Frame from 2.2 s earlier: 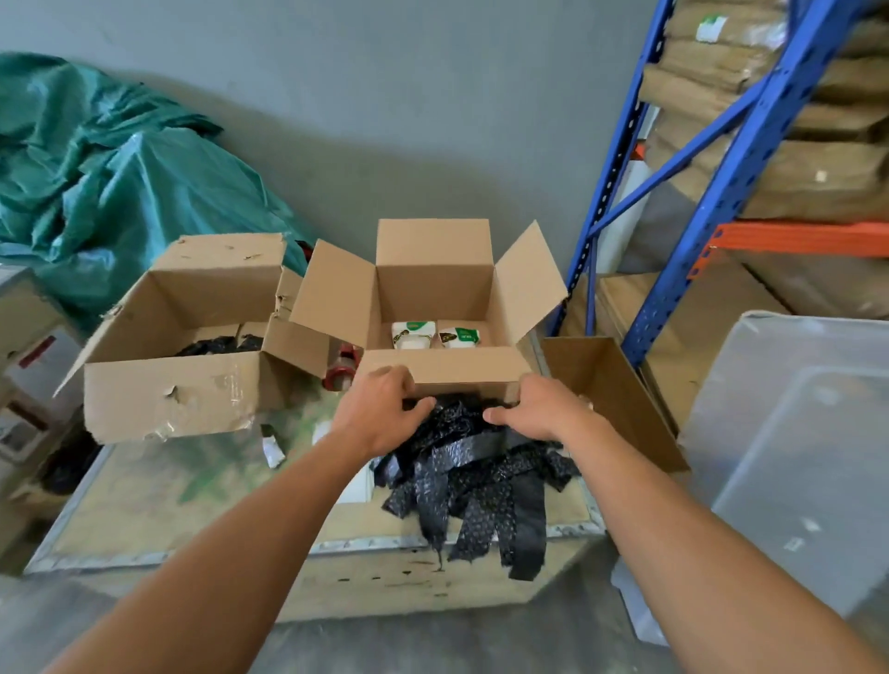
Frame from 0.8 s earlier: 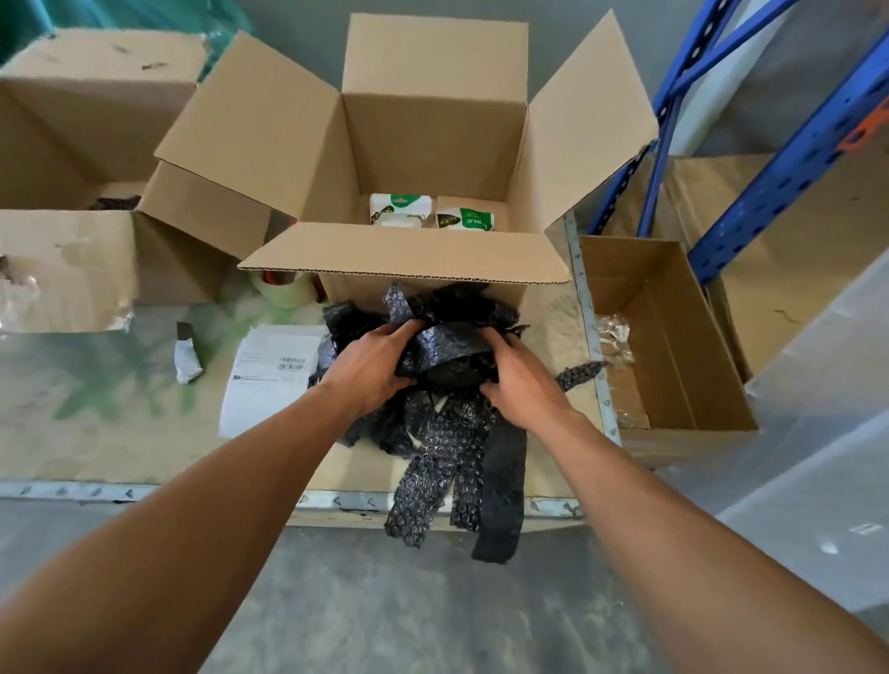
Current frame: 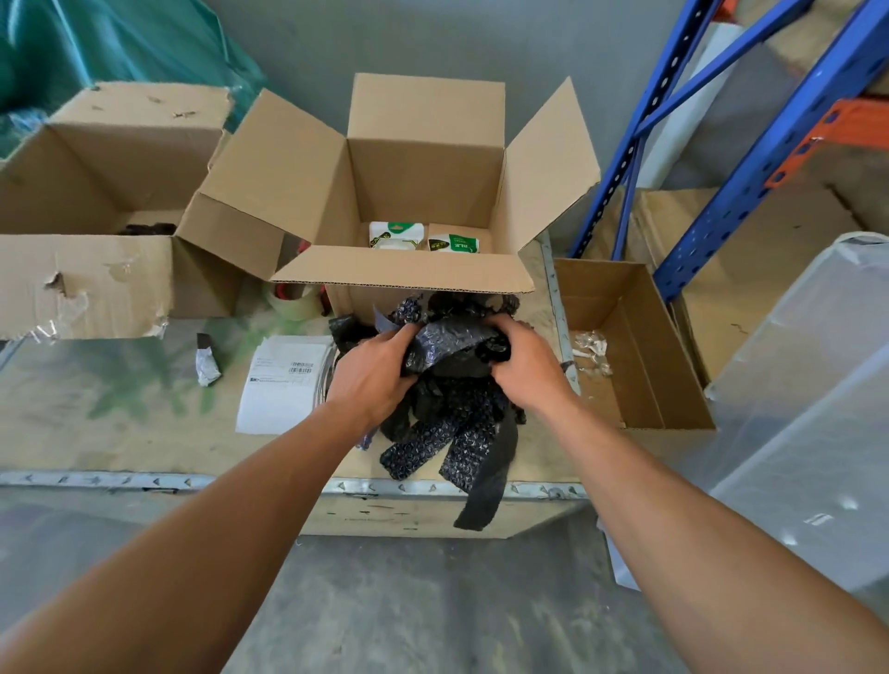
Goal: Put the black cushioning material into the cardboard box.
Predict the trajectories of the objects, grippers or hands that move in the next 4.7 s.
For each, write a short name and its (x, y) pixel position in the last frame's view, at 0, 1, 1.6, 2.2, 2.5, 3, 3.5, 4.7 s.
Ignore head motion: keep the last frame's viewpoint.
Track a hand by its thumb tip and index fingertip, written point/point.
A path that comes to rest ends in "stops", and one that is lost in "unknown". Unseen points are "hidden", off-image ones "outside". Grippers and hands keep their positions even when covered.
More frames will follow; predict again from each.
large bundle of black bubble wrap strips: (451, 382) (499, 353) (599, 97) outside (422, 96) (411, 239) (425, 263) (428, 258)
left hand: (415, 373)/(416, 327) (470, 351)/(480, 293) (538, 75)/(564, 8) outside (395, 85)/(415, 39) (394, 218)/(393, 190) (411, 263)/(409, 231) (408, 257)/(418, 211)
right hand: (487, 360)/(479, 323) (509, 337)/(513, 285) (617, 64)/(621, 6) outside (433, 89)/(445, 55) (413, 198)/(437, 195) (430, 249)/(435, 226) (430, 238)/(426, 207)

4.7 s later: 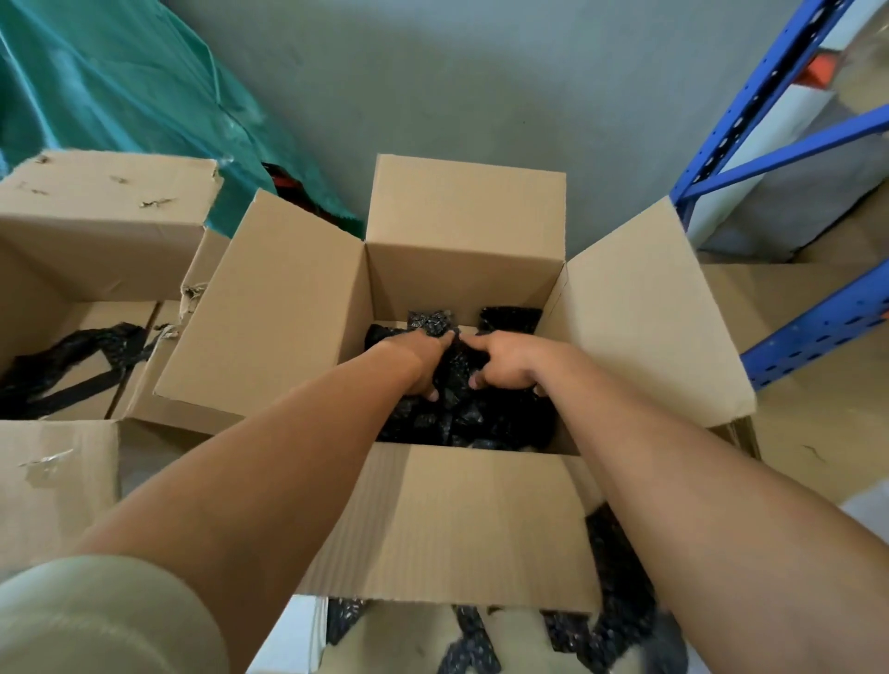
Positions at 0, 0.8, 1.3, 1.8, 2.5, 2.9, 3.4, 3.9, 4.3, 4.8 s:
small bunch of black bubble wrap strips: (472, 639) (472, 639) (472, 639) (476, 575) (443, 560) (463, 579) (472, 615) (479, 660) outside outside
left hand: (437, 395)/(449, 326) (518, 665)/(530, 617) (482, 663)/(435, 546) (489, 630)/(448, 515) (450, 611)/(420, 503) (456, 619)/(442, 535) outside/(459, 584) outside/(447, 612) outside/(443, 630) outside
right hand: (468, 379)/(462, 328) outside/(605, 507) (605, 659)/(654, 565) (506, 599)/(562, 526) (496, 570)/(478, 526) (500, 596)/(482, 563) (505, 599)/(497, 547) (533, 668)/(501, 623) (547, 657)/(513, 622) outside

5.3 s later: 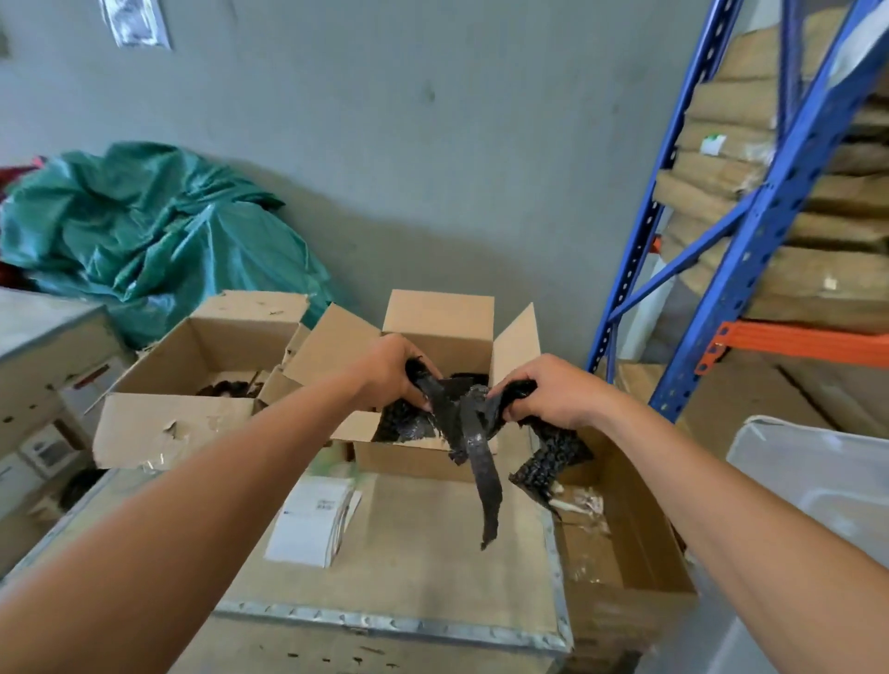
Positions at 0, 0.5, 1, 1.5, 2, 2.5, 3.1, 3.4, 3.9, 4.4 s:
small bunch of black bubble wrap strips: (465, 414) (439, 327) (430, 379) (431, 386) hidden hidden hidden hidden hidden hidden
wide black bubble wrap strip: (479, 456) (479, 456) (479, 456) (479, 456) (479, 456) (479, 456) (464, 449) (453, 452) (474, 421) (458, 391)
narrow black bubble wrap strip: (486, 493) (437, 597) (437, 597) (437, 597) (437, 597) (428, 599) (468, 492) (474, 490) (475, 461) (440, 357)
left hand: (428, 406)/(438, 385) (412, 330)/(415, 315) (413, 374)/(412, 348) (421, 384)/(418, 367) (422, 453)/(407, 435) (418, 467)/(403, 447) (413, 451)/(398, 435) (409, 447)/(395, 442) (409, 413)/(396, 417) (336, 372)/(329, 332)
right hand: (504, 414)/(488, 403) (463, 313)/(456, 311) (443, 363)/(440, 351) (447, 371)/(446, 361) (461, 551)/(463, 523) (451, 623)/(438, 626) (481, 438)/(471, 441) (447, 455)/(458, 444) (461, 401)/(457, 403) (457, 351)/(445, 351)

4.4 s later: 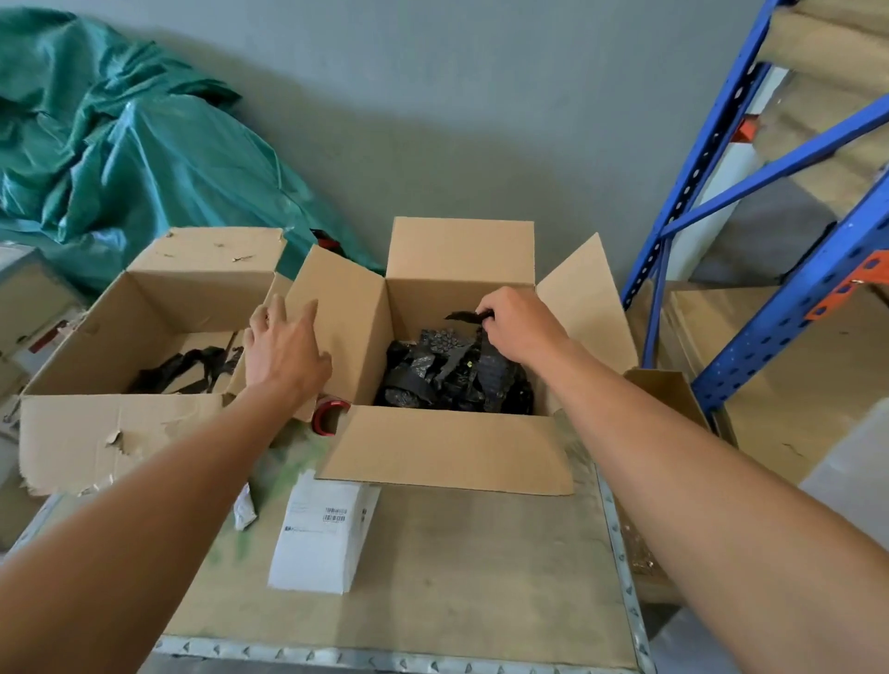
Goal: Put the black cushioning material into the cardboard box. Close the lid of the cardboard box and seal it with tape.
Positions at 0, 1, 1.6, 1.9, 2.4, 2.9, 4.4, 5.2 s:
clean brown cardboard box: (453, 368) (453, 368) (457, 361) (454, 364) (453, 367) (456, 375) (455, 375) (451, 394)
left hand: (328, 355)/(311, 298) (319, 335)/(282, 300) (311, 334)/(284, 303) (320, 314)/(315, 280) (407, 359)/(403, 333) (410, 372)/(373, 325) (395, 376)/(361, 335) (399, 385)/(368, 335)
right hand: (498, 317)/(478, 315) (465, 306)/(462, 290) (552, 246)/(553, 217) (593, 276)/(613, 235) (500, 351)/(499, 337) (492, 303)/(540, 246) (502, 299)/(530, 241) (522, 328)/(521, 310)

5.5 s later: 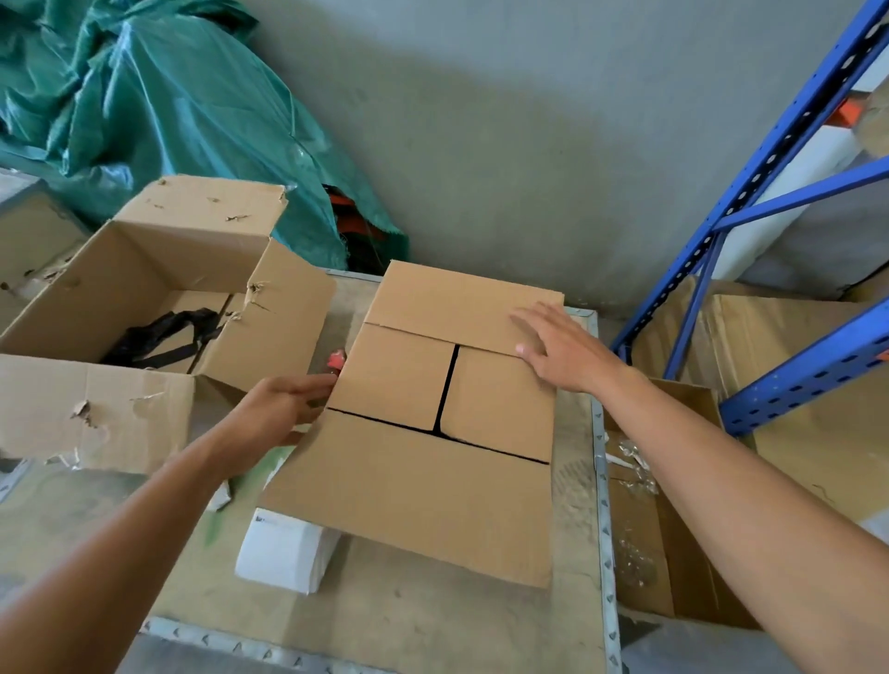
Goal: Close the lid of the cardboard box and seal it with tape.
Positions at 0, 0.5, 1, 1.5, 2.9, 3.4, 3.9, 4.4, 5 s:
clean brown cardboard box: (447, 400) (450, 391) (457, 378) (455, 378) (469, 373) (470, 372) (459, 375) stops
left hand: (312, 410)/(350, 385) (347, 392)/(344, 379) (358, 383)/(336, 365) (393, 405)/(338, 394) (419, 377)/(380, 320) (421, 377)/(386, 319) (389, 372)/(388, 307) (351, 342)/(352, 297) (220, 351)/(217, 307)
right hand: (520, 344)/(514, 315) (516, 346)/(512, 318) (502, 371)/(515, 307) (503, 373)/(517, 303) (509, 364)/(545, 323) (510, 363)/(552, 323) (507, 362)/(535, 330) (415, 351)/(454, 320) (367, 340)/(401, 311)

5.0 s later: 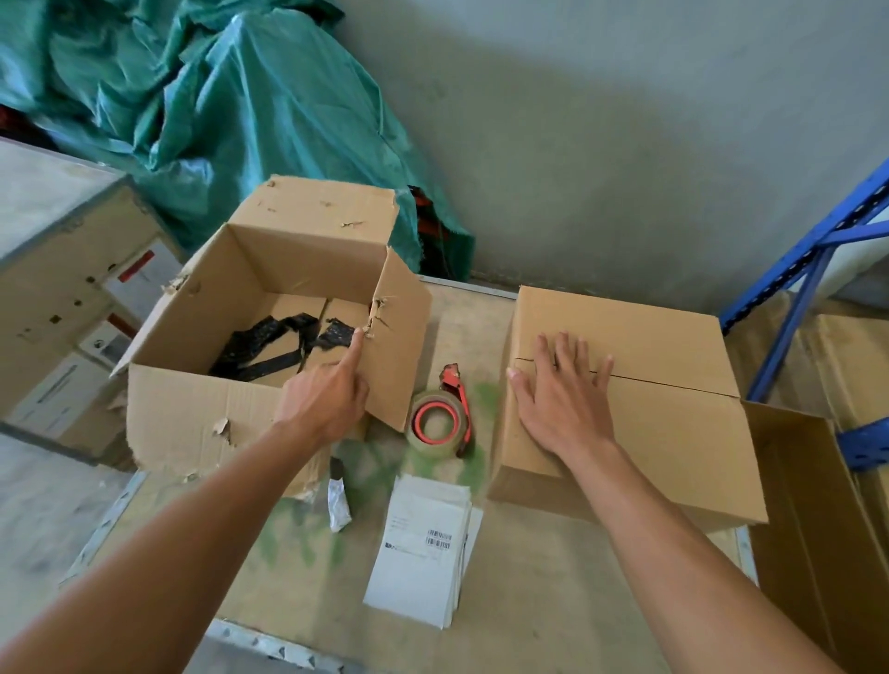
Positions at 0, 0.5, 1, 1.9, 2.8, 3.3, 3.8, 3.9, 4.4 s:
clean brown cardboard box: (625, 403) (623, 410) (623, 410) (623, 410) (630, 418) (635, 419) stops
red tape dispenser with clear tape: (440, 417) (432, 407) (433, 411) (640, 373) (678, 378) (682, 391) (657, 350) (640, 342) (623, 349)
left hand: (358, 369)/(352, 321) (356, 368)/(357, 319) (358, 369)/(359, 320) (516, 320)/(508, 274) (546, 394)/(523, 344) (546, 394)/(523, 343) (547, 391)/(526, 337) (549, 392)/(535, 335) (519, 333)/(541, 334)
right hand: (517, 366)/(543, 333) (403, 420)/(454, 382) (389, 435)/(466, 394) (597, 421)/(669, 331) (685, 423)/(683, 334) (683, 376)/(666, 341) (656, 341)/(634, 313) (646, 345)/(620, 315) (649, 355)/(616, 328)

